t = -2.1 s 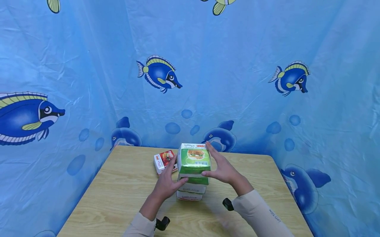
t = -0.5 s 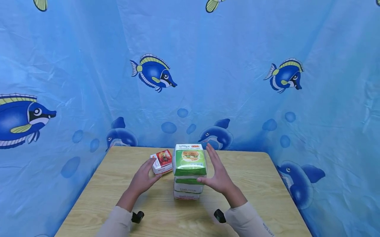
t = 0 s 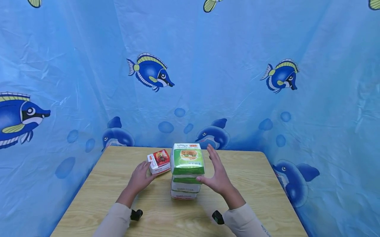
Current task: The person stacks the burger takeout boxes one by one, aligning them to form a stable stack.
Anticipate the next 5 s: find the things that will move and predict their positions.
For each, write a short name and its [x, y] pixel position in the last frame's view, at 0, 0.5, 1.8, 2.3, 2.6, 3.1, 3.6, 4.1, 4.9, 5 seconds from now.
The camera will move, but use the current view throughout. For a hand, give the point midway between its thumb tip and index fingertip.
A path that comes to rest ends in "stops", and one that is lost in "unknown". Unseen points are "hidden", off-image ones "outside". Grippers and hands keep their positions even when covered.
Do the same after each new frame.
red and white burger box: [159, 162] [159, 162] [160, 161] [161, 162] [160, 161] [155, 159] [151, 144] [146, 134] [156, 128] [158, 128]
left hand: [156, 169] [157, 166] [158, 161] [162, 161] [161, 163] [154, 160] [147, 145] [139, 135] [148, 129] [150, 129]

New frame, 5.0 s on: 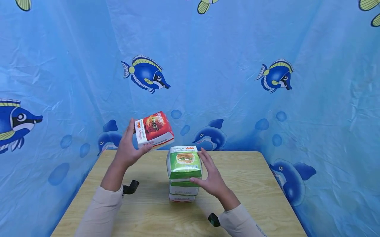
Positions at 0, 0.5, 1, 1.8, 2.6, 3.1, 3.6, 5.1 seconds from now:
red and white burger box: [154, 131] [166, 136] [172, 138] [180, 140] [181, 143] [181, 143] [183, 146] [183, 153]
left hand: [146, 132] [158, 136] [163, 137] [171, 139] [174, 143] [174, 141] [176, 143] [171, 155]

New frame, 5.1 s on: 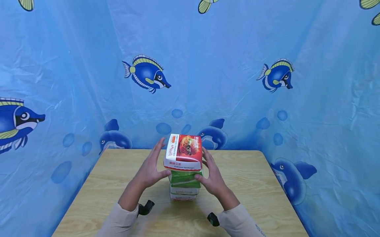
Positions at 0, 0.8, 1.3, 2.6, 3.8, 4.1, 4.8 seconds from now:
red and white burger box: [183, 152] [186, 147] [188, 148] [190, 150] [189, 146] [190, 145] [196, 148]
green and white burger box: [185, 176] [186, 171] [186, 171] [186, 173] [186, 167] [187, 167] [190, 169]
left hand: [172, 154] [177, 154] [177, 154] [177, 162] [179, 159] stops
right hand: [200, 159] [202, 154] [202, 155] [197, 169] [197, 162] [198, 162] [199, 166]

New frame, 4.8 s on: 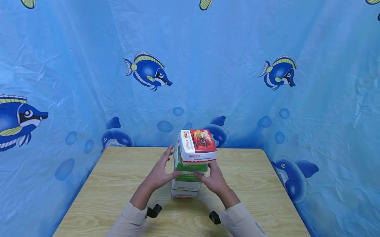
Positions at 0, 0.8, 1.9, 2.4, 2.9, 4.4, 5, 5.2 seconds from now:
red and white burger box: [197, 146] [198, 146] [192, 146] [191, 145] [189, 147] [193, 142] stops
right hand: [200, 164] [202, 161] [203, 158] [204, 158] [205, 157] [207, 154] [204, 156] [201, 159]

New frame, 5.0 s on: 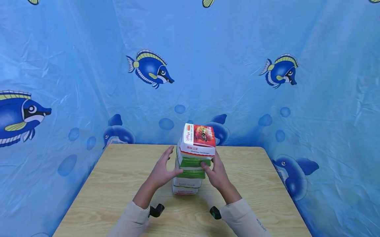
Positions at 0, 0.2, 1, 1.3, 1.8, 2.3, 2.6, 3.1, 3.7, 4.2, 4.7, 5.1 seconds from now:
red and white burger box: [197, 140] [195, 140] [188, 142] [186, 142] [189, 143] [192, 141] [190, 141] [190, 145] [190, 145] [190, 144] [189, 138] [189, 137]
green and white burger box: [194, 162] [193, 162] [187, 165] [186, 165] [187, 165] [189, 163] [188, 163] [187, 167] [186, 167] [185, 167] [187, 160] [187, 158]
left hand: [182, 157] [181, 161] [176, 159] [173, 158] [175, 157] [175, 157] [174, 158] [159, 167] [175, 187] [182, 158] stops
right hand: [206, 154] [202, 156] [202, 157] [201, 157] [203, 156] [205, 157] [207, 157] [222, 162] [205, 185] [197, 152] [195, 141] [195, 141]

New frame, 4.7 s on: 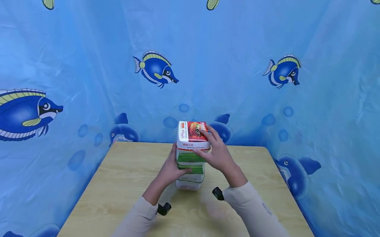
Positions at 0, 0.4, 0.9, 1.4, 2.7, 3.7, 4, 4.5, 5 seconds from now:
left hand: [189, 154] [188, 156] [187, 157] [178, 147] [181, 139] [187, 144] [187, 143] [186, 145] [186, 146]
right hand: [199, 140] [199, 139] [199, 140] [199, 142] [205, 140] [204, 144] [205, 144] [205, 146] [205, 148]

